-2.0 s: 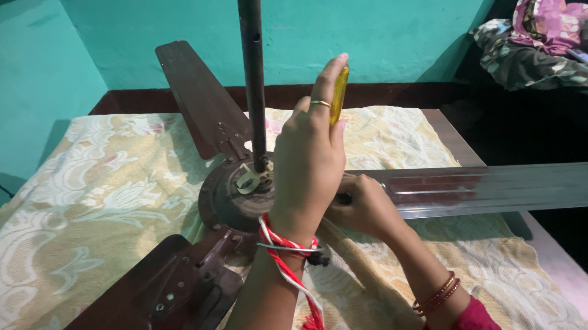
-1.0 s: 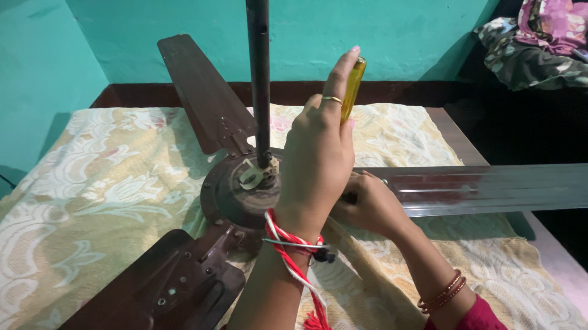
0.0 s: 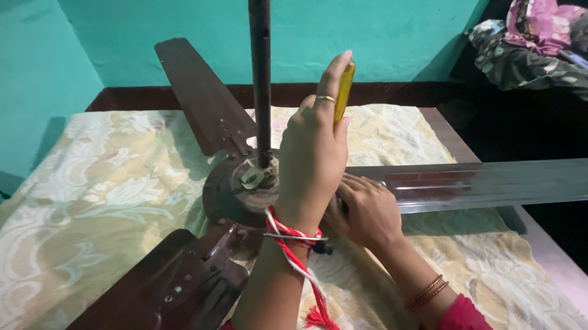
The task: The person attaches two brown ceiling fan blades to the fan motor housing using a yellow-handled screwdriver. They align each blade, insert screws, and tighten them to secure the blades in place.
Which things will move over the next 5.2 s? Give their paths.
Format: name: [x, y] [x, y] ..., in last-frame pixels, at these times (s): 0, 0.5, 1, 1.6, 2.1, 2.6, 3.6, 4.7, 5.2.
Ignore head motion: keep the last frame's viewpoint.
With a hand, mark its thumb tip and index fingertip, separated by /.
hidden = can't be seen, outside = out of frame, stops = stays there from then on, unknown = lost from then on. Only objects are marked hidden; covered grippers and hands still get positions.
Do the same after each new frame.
right hand: [330, 199]/[331, 181] [358, 213]/[368, 230] [365, 202]/[340, 219] [363, 203]/[354, 203] [362, 203]/[352, 200] [361, 203]/[350, 202] [371, 200]/[362, 200] stops

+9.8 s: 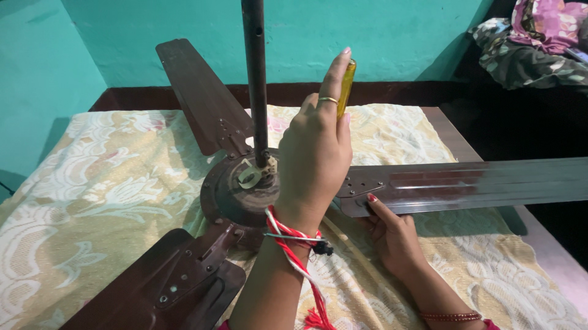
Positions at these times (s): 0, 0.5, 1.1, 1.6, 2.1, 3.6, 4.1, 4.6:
left hand: [348, 111]/[339, 49] [352, 114]/[340, 51] [352, 113]/[336, 54] [349, 114]/[341, 54] [353, 115]/[350, 53] stops

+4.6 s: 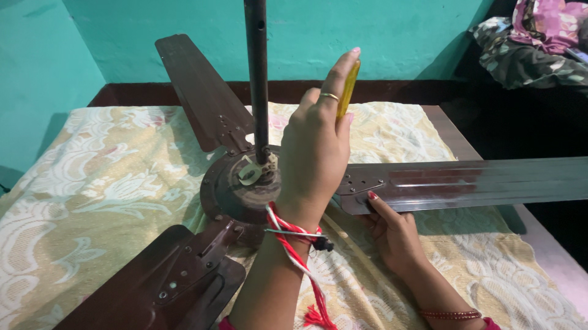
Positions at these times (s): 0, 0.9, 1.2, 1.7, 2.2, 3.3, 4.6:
yellow-handled screwdriver: [348, 92] [344, 92] [332, 91] [336, 93] [336, 92] [334, 92] [347, 97]
left hand: [351, 111]/[350, 47] [349, 114]/[344, 47] [340, 110]/[328, 44] [345, 113]/[333, 46] [344, 114]/[333, 43] [342, 111]/[331, 41] [357, 116]/[349, 49]
right hand: [375, 198]/[365, 199] [375, 197]/[365, 196] [384, 193]/[376, 196] [387, 194]/[383, 194] [387, 194]/[384, 192] [385, 194]/[381, 193] [384, 192]/[379, 190]

